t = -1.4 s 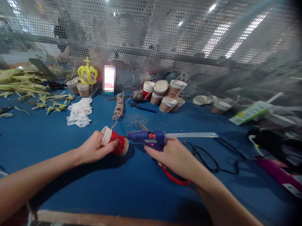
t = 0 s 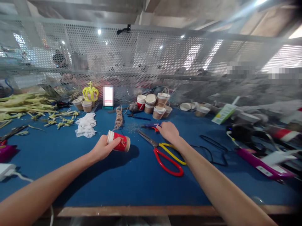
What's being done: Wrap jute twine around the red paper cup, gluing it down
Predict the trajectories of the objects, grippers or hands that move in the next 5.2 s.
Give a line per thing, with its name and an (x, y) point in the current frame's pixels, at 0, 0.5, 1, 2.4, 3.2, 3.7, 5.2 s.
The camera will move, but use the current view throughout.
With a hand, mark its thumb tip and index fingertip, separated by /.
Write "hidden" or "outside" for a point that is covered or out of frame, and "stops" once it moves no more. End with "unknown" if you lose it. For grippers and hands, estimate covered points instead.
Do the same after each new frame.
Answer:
red paper cup: (119, 141) (118, 145) (120, 145) (121, 147) (120, 145) (118, 140) (121, 147)
left hand: (121, 139)/(116, 148) (121, 137)/(118, 148) (120, 135)/(121, 145) (122, 144)/(122, 151) (119, 141)/(120, 148) (117, 136)/(120, 141) (125, 146)/(121, 155)
right hand: (153, 125)/(154, 124) (123, 143)/(122, 144) (129, 136)/(126, 134) (130, 139)/(127, 139) (133, 133)/(125, 138) (134, 130)/(128, 137) (129, 138)/(122, 140)

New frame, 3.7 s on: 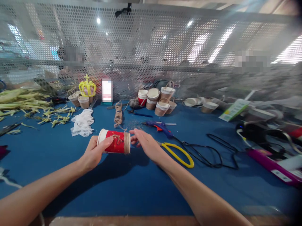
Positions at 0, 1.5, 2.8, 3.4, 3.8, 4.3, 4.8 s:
red paper cup: (115, 142) (118, 148) (122, 159) (119, 149) (121, 156) (122, 158) (120, 154)
left hand: (114, 137)/(117, 143) (123, 148)/(119, 157) (126, 159)/(119, 167) (123, 145)/(122, 149) (126, 153)/(120, 160) (126, 153)/(120, 159) (123, 146)/(119, 156)
right hand: (134, 129)/(127, 136) (128, 138)/(120, 141) (115, 113)/(115, 110) (136, 135)/(131, 142) (119, 141)/(112, 141) (114, 137)/(110, 140) (141, 122)/(137, 124)

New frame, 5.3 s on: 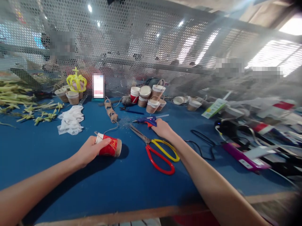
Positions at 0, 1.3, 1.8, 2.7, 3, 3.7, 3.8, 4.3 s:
blue hot glue gun: (149, 121) (140, 145) (140, 148) (141, 143) (142, 144) (141, 138) stops
left hand: (112, 139)/(110, 149) (109, 134)/(111, 143) (109, 134)/(111, 143) (111, 137)/(110, 146) (111, 137)/(111, 147) (111, 141)/(104, 151) (111, 140)/(104, 151) (112, 141)/(107, 151)
right hand: (149, 123)/(151, 120) (137, 150)/(136, 152) (138, 152)/(137, 154) (137, 148)/(139, 152) (138, 152)/(142, 157) (138, 146)/(146, 154) stops

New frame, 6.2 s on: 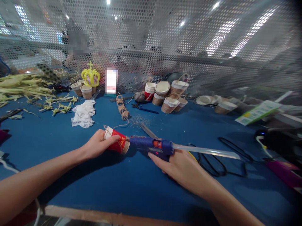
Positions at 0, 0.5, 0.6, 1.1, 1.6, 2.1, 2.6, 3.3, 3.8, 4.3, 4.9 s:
blue hot glue gun: (155, 147) (154, 148) (153, 150) (154, 150) (152, 138) (154, 139) (156, 140) (153, 154) (154, 145) (161, 127) (162, 118)
right hand: (151, 152)/(153, 157) (151, 152)/(152, 157) (151, 154)/(151, 158) (151, 154)/(150, 157) (147, 146)/(153, 155) (147, 147)/(153, 155) (148, 148)/(155, 156) (151, 157)/(150, 160) (150, 150)/(152, 156) (155, 133)/(158, 137) (157, 122)/(157, 121)

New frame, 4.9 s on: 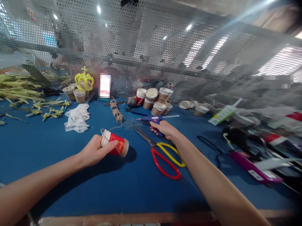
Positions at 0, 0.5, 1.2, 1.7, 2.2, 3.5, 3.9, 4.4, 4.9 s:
red paper cup: (115, 144) (117, 148) (117, 148) (119, 150) (119, 151) (118, 150) (118, 151) (118, 152) (118, 149)
left hand: (117, 143)/(111, 152) (119, 150)/(108, 159) (121, 145)/(114, 154) (122, 148)/(115, 155) (122, 152)/(117, 157) (120, 155)/(110, 162) (120, 153)/(114, 160) (120, 153)/(115, 159) (119, 151)/(115, 158)
right hand: (149, 124)/(149, 124) (113, 134)/(113, 134) (127, 127)/(128, 129) (130, 126)/(132, 128) (128, 129)/(130, 132) (125, 137)/(126, 140) (124, 138)/(125, 141) (123, 139)/(125, 142) (125, 134)/(126, 138)

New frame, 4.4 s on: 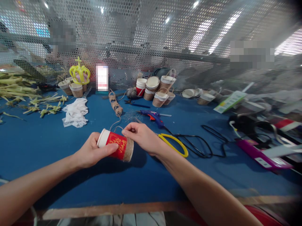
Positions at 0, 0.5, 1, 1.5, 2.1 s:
red paper cup: (116, 146) (116, 142) (115, 132) (116, 137) (115, 140)
left hand: (119, 146)/(114, 152) (118, 145)/(114, 151) (117, 135)/(120, 135) (119, 134)/(118, 139) (118, 133)/(115, 141)
right hand: (122, 132)/(124, 135) (124, 126)/(126, 131) (126, 128)/(132, 134) (131, 132)/(126, 128) (134, 125)/(128, 121)

